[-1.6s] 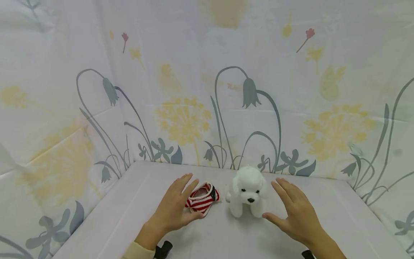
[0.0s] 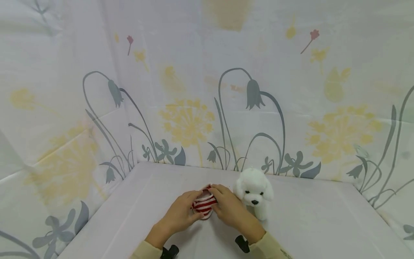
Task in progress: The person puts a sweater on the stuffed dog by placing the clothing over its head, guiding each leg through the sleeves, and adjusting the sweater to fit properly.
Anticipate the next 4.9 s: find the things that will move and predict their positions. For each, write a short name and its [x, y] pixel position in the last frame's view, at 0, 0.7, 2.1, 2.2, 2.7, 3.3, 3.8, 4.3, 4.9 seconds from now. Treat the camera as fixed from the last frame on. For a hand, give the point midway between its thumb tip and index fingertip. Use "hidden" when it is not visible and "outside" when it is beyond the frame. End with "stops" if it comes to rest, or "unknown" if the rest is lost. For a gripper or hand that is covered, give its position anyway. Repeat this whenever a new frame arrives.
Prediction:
red and white striped sweater: [204, 203] [204, 204] [228, 185] [235, 179] [256, 175] [254, 182] [253, 184] [246, 183] [243, 191]
left hand: [205, 202] [204, 208] [219, 184] [226, 180] [248, 173] [251, 184] [248, 188] [241, 187] [236, 191]
right hand: [212, 196] [209, 204] [238, 188] [245, 183] [266, 176] [260, 187] [261, 190] [254, 188] [250, 191]

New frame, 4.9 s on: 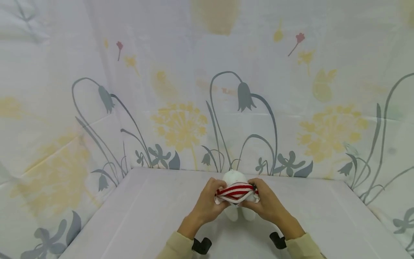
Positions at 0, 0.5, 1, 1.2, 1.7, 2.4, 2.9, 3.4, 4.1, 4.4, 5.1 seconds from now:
white stuffed dog: [237, 199] [239, 196] [237, 192] [237, 192] [237, 192] [236, 194] [234, 200] [233, 199] [232, 191] [234, 189] [236, 188]
right hand: [244, 193] [244, 194] [243, 199] [243, 199] [244, 196] [245, 194] [245, 190] [243, 191] [243, 194] [245, 192] [234, 207]

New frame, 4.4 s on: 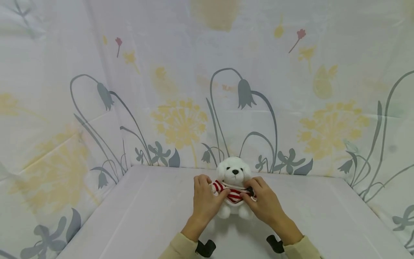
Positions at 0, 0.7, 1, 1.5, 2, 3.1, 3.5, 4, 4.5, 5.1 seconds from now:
white stuffed dog: [234, 187] [236, 186] [235, 186] [241, 186] [235, 189] [232, 207] [234, 212] [237, 218] stops
red and white striped sweater: [234, 195] [233, 188] [234, 188] [240, 189] [237, 185] [228, 193] [233, 196] [235, 198] stops
left hand: [223, 187] [224, 187] [224, 186] [228, 185] [228, 183] [230, 189] [233, 191] [234, 191] [233, 197] [235, 199]
right hand: [245, 190] [234, 204] [232, 207] [229, 206] [233, 199] [234, 198] [234, 196] [235, 199] [236, 199] [239, 199]

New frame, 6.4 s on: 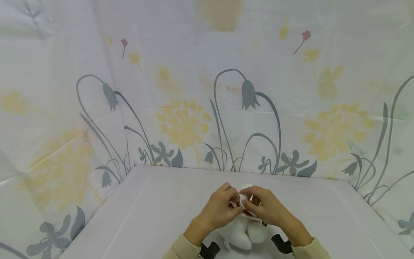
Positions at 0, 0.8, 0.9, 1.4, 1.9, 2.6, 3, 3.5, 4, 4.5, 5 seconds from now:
white stuffed dog: [244, 222] [244, 221] [244, 221] [245, 216] [241, 216] [232, 207] [232, 206] [238, 214] [240, 214] [242, 218] [244, 225]
red and white striped sweater: [245, 210] [244, 208] [244, 208] [247, 206] [241, 206] [233, 195] [232, 194] [231, 202] [233, 202] [234, 205] [237, 205]
left hand: [240, 204] [236, 201] [236, 201] [239, 205] [238, 192] [224, 191] [227, 194] [233, 198] [234, 198] [233, 200] [238, 202]
right hand: [242, 197] [245, 194] [246, 192] [248, 188] [241, 193] [242, 197] [243, 197] [240, 198] [245, 193] [243, 198] [243, 200]

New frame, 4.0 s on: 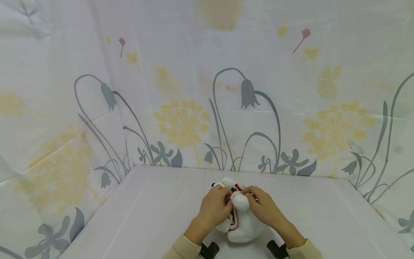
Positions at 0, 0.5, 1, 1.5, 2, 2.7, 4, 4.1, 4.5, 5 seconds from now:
white stuffed dog: [240, 214] [242, 218] [244, 225] [245, 227] [245, 227] [245, 228] [244, 232] [244, 232] [243, 231] [244, 228]
red and white striped sweater: [233, 201] [234, 205] [237, 205] [237, 204] [237, 203] [238, 207] [236, 218] [236, 218] [236, 217] [236, 213]
left hand: [234, 198] [233, 200] [238, 202] [241, 196] [240, 197] [239, 207] [240, 226] [240, 227] [237, 219] [238, 212]
right hand: [245, 192] [243, 197] [243, 200] [244, 194] [240, 200] [242, 207] [244, 216] [244, 217] [243, 222] [243, 212]

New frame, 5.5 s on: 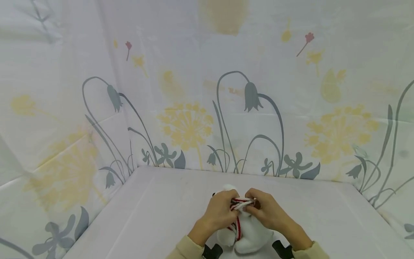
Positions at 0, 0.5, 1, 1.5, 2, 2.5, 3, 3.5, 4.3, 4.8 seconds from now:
white stuffed dog: [245, 222] [245, 220] [245, 220] [246, 218] [247, 217] [247, 209] [246, 214] [245, 213] [247, 196] [244, 197]
red and white striped sweater: [240, 206] [241, 203] [242, 206] [243, 208] [245, 206] [248, 200] [239, 204] [235, 210] [249, 192] [242, 194]
left hand: [238, 206] [239, 202] [241, 206] [242, 204] [241, 205] [240, 206] [247, 197] [244, 200] [237, 199] [235, 199]
right hand: [246, 204] [247, 202] [247, 206] [249, 200] [250, 199] [256, 189] [249, 194] [247, 197] [251, 189] [245, 194]

